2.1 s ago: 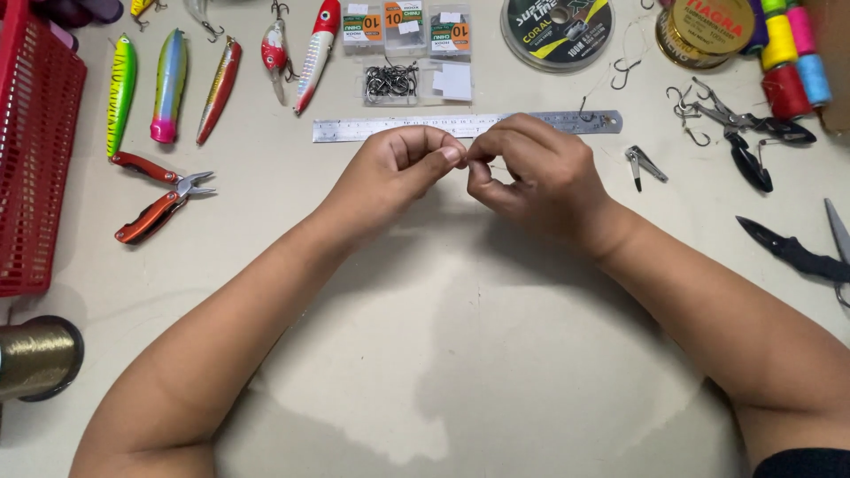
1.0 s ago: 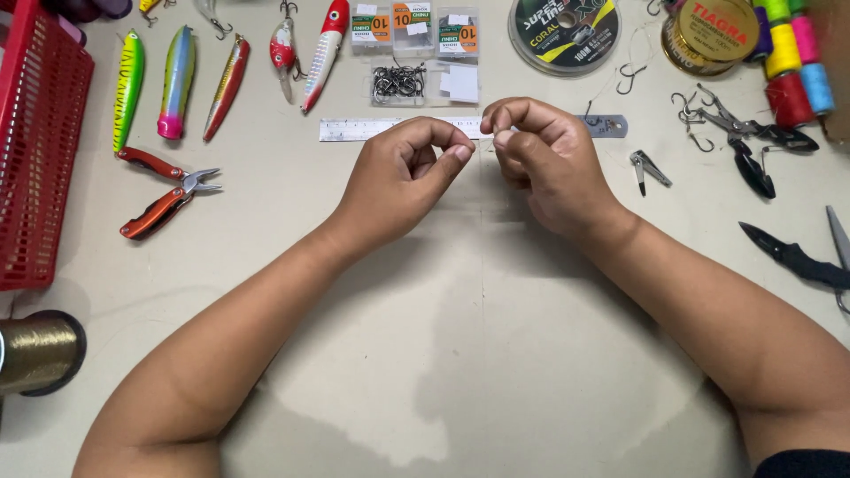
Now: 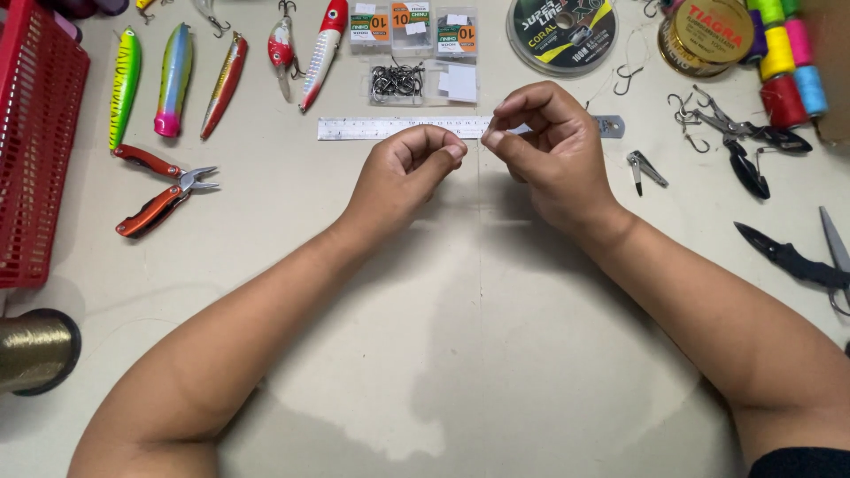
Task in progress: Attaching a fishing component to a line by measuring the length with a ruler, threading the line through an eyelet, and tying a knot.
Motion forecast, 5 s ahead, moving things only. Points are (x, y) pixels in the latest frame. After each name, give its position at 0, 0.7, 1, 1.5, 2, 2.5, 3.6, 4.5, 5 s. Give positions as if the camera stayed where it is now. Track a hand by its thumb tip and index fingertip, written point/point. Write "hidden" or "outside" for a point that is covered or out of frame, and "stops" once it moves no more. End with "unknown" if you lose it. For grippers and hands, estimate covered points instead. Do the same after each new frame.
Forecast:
thin clear fishing line: (474, 145) (484, 157) (480, 157) (473, 160) (481, 165) (473, 165) stops
left hand: (459, 146)/(459, 158) (464, 165)/(472, 165) (453, 158)/(459, 157) (446, 162)/(456, 159) (459, 172)/(468, 170) (448, 166)/(458, 163) (454, 174)/(463, 170) (466, 168)/(471, 155) (457, 158)/(451, 124)
right hand: (489, 135)/(503, 117) (494, 141)/(509, 122) (497, 146)/(511, 131) (493, 153)/(500, 135) (491, 147)/(502, 130) (497, 157)/(487, 156) (498, 135)/(494, 118) (496, 145)/(494, 127) (494, 145)/(493, 126)

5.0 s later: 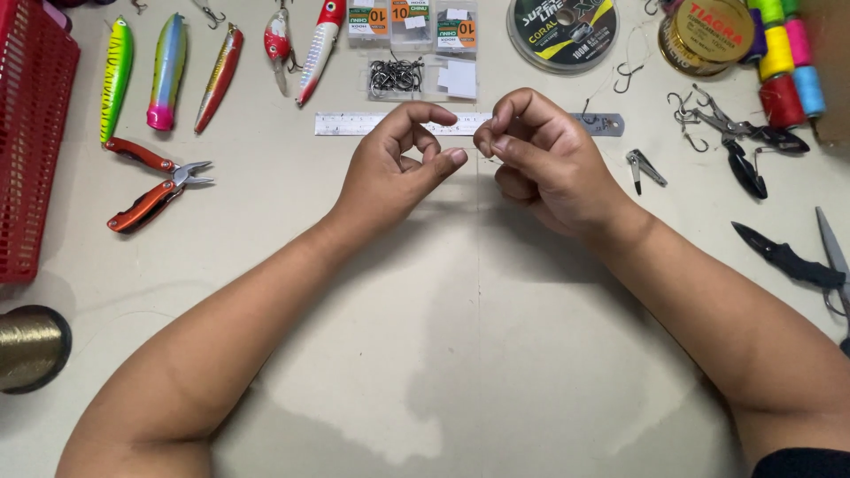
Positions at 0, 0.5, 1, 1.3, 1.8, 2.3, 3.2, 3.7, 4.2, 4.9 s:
left hand: (458, 155)/(451, 120) (461, 150)/(460, 137) (459, 147)/(446, 148) (460, 149)/(464, 143) (462, 153)/(467, 143) (476, 157)/(481, 141) (454, 148)/(465, 152) (453, 146)/(463, 152) (450, 159)/(461, 158) (458, 167)/(463, 172)
right hand: (495, 142)/(494, 123) (494, 147)/(493, 128) (489, 147)/(494, 137) (490, 145)/(495, 135) (479, 142)/(486, 133) (484, 140)/(485, 134) (477, 143)/(469, 153) (469, 147)/(464, 144) (467, 151)/(467, 153) (478, 169)/(474, 180)

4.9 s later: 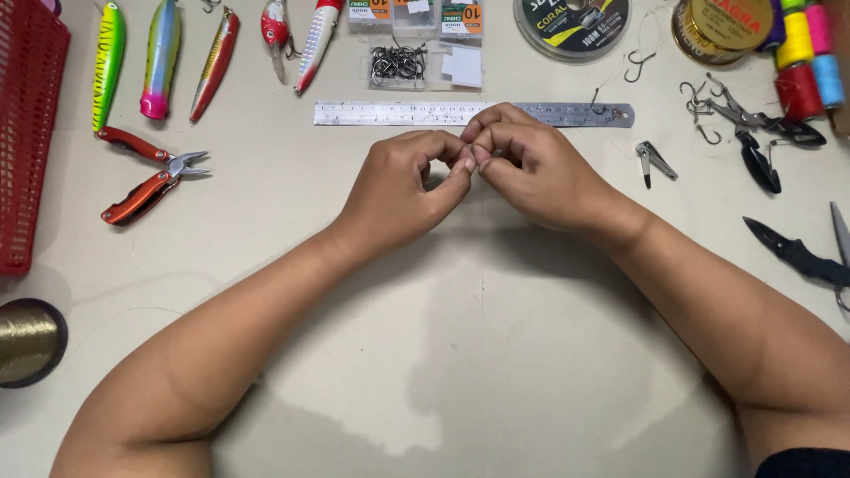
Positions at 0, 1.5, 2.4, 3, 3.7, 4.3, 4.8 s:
thin clear fishing line: (471, 155) (467, 149) (465, 141) (466, 140) (478, 134) (474, 130) (466, 134)
left hand: (465, 161)/(469, 165) (455, 146)/(464, 149) (449, 126)/(463, 130) (459, 137)/(455, 152) (455, 135)/(454, 151) (451, 125)/(450, 142) (456, 143)/(465, 139)
right hand: (484, 162)/(481, 173) (475, 157)/(474, 150) (482, 148)/(468, 144) (469, 141)/(475, 140) (504, 124)/(492, 129) (486, 137)/(528, 108) (474, 130)/(469, 122)

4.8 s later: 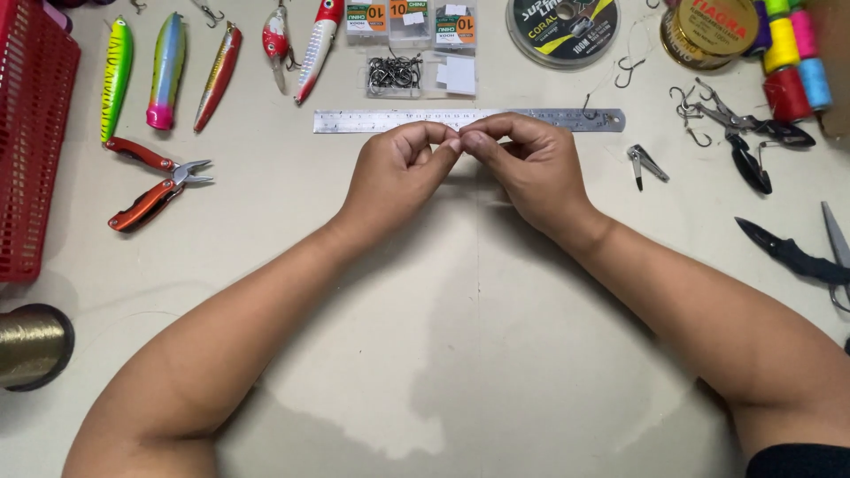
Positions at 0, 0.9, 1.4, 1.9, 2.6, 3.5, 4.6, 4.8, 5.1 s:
thin clear fishing line: (460, 138) (461, 137) (460, 134) (460, 131) (460, 129) (452, 119) (446, 146) stops
left hand: (450, 147)/(459, 143) (439, 139)/(449, 136) (434, 138)/(446, 135) (428, 135)/(441, 135) (421, 130)/(436, 131) (400, 122)/(416, 117) (398, 126)/(368, 168) (400, 129)/(370, 170) (399, 132)/(371, 174)
right hand: (467, 134)/(463, 127) (477, 126)/(470, 139) (481, 121)/(473, 135) (484, 113)/(476, 130) (488, 108)/(482, 125) (492, 114)/(480, 109) (489, 155)/(489, 162) (490, 158)/(496, 167) (502, 161)/(505, 175)

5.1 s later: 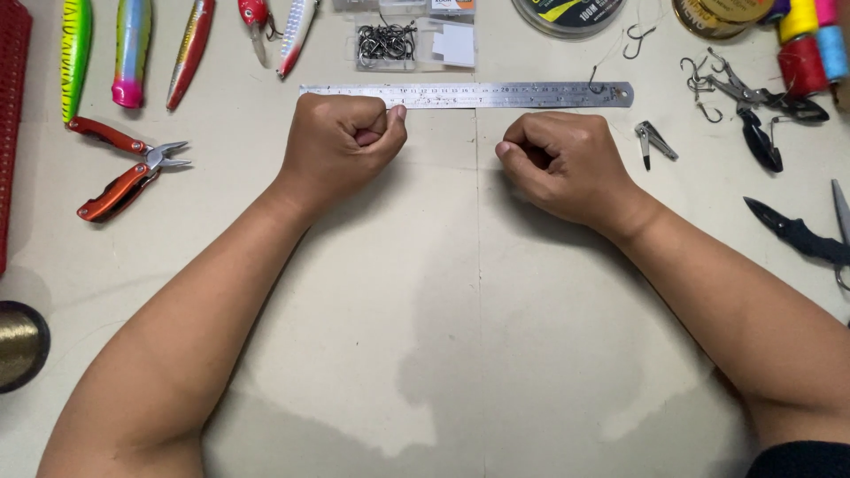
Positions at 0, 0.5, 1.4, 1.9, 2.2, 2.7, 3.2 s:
thin clear fishing line: (450, 130) (456, 132) (461, 133) (450, 134) (455, 119) (465, 121) (475, 128)
left hand: (393, 111)/(364, 158) (393, 112)/(366, 155) (383, 85)/(370, 125) (399, 94)/(348, 132) (364, 66)/(326, 113) (359, 58)/(321, 105) (357, 58)/(325, 106)
right hand: (506, 142)/(508, 157) (515, 146)/(522, 169) (508, 149)/(516, 163) (499, 153)/(506, 159) (549, 128)/(520, 112) (563, 139)/(555, 136) (586, 147)/(588, 141)

